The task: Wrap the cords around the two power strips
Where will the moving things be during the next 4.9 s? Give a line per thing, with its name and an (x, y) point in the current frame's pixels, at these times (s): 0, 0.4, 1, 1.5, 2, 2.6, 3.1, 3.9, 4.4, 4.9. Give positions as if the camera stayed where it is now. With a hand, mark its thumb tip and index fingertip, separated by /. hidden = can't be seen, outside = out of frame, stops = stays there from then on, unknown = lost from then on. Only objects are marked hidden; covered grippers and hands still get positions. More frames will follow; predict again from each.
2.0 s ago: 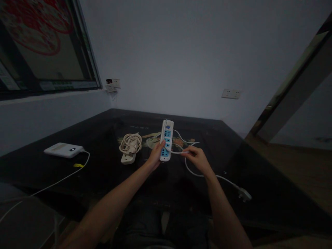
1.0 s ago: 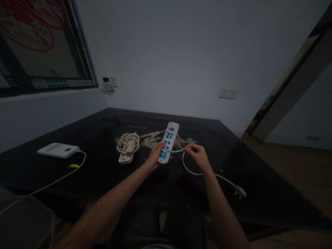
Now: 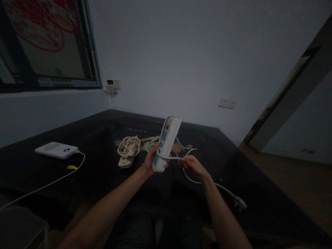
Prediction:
white power strip with blue sockets and white cord: (167, 145) (172, 165) (175, 166) (162, 156) (169, 148) (168, 150) (168, 149) (171, 147) stops
left hand: (160, 143)/(169, 147) (164, 165)/(170, 165) (170, 174)/(165, 162) (162, 161)/(160, 154) unknown
right hand: (185, 158)/(185, 167) (175, 157)/(179, 157) (166, 154)/(168, 153) (162, 151)/(161, 152) (171, 150)/(167, 144) (171, 153)/(167, 147) (164, 161)/(164, 152) (171, 156)/(169, 150) (171, 155)/(169, 149) (169, 160)/(166, 153)

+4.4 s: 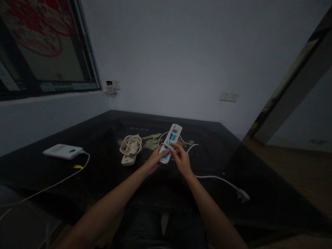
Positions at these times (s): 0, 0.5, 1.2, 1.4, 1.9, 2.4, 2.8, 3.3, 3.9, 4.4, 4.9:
white power strip with blue sockets and white cord: (171, 143) (171, 144) (171, 144) (171, 144) (171, 144) (174, 146) (172, 146) (170, 143) (166, 143) (161, 138) (181, 174)
left hand: (170, 150)/(170, 147) (171, 152)/(170, 151) (171, 154)/(169, 150) (170, 151)/(169, 151) (171, 151)/(170, 149) (172, 154)/(172, 152) (170, 151)/(171, 152) (168, 149)/(169, 151) (162, 144)/(167, 148) (154, 140)/(166, 145) (170, 180)/(173, 179)
right hand: (172, 151)/(170, 145) (170, 155)/(166, 149) (172, 157)/(167, 151) (169, 154)/(167, 150) (169, 154)/(166, 152) (171, 153)/(168, 152) (172, 150)/(169, 148) (171, 152)/(167, 149) (173, 150)/(172, 150) (182, 148)/(184, 159) (167, 159)/(175, 161)

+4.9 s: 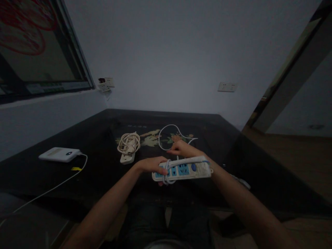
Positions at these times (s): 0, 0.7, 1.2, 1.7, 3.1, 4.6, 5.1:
white power strip with blue sockets and white cord: (181, 169) (180, 161) (178, 156) (164, 140) (160, 135) (159, 140) (180, 164)
left hand: (169, 176)/(173, 175) (173, 170)/(177, 156) (171, 166)/(172, 153) (163, 151)/(159, 139) (155, 136)/(160, 139) (142, 150)/(163, 149) (166, 175)/(173, 159)
right hand: (166, 155)/(175, 157) (157, 149)/(162, 148) (161, 142)/(165, 142) (171, 134)/(171, 137) (165, 145)/(163, 142) (172, 138)/(179, 141) (161, 143)/(169, 142)

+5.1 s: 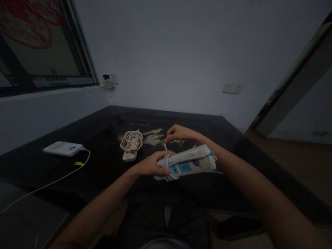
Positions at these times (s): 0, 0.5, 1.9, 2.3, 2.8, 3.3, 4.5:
white power strip with blue sockets and white cord: (184, 164) (177, 152) (164, 139) (163, 142) (165, 142) (167, 143) (174, 151)
right hand: (165, 142)/(173, 142) (165, 140)/(170, 142) (166, 150)/(166, 153) (168, 151)/(171, 156) (178, 153)/(181, 158) (176, 160)/(178, 165) (171, 167)/(166, 162)

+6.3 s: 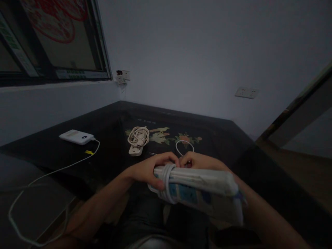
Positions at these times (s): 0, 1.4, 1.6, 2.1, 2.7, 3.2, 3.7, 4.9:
white power strip with blue sockets and white cord: (193, 189) (171, 145) (171, 144) (172, 143) (173, 143) (168, 141) (182, 165) (179, 155)
left hand: (166, 193)/(178, 170) (164, 156)/(163, 141) (163, 155)/(161, 139) (167, 157)/(165, 142) (169, 154)/(165, 141) (157, 144)/(169, 146) (160, 172)/(176, 161) (175, 165)/(175, 149)
right hand: (179, 170)/(184, 168) (178, 147)/(173, 144) (180, 148)/(174, 145) (169, 156)/(163, 154) (174, 158)/(172, 163) (183, 154)/(189, 166) (180, 151)/(187, 151) (179, 144)/(180, 144)

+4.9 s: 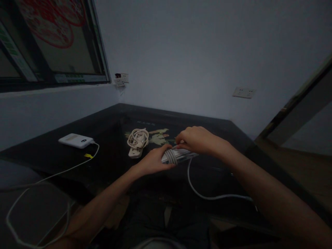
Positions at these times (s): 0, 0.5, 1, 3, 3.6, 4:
white power strip with blue sockets and white cord: (178, 156) (173, 142) (168, 142) (179, 164) (178, 157) (171, 141)
left hand: (174, 166)/(174, 149) (170, 156)/(167, 141) (167, 149)/(163, 140) (162, 173)/(172, 151) (175, 169)/(172, 147) (169, 156)/(168, 137)
right hand: (177, 145)/(178, 145) (175, 150)/(171, 146) (177, 150)/(168, 143) unknown

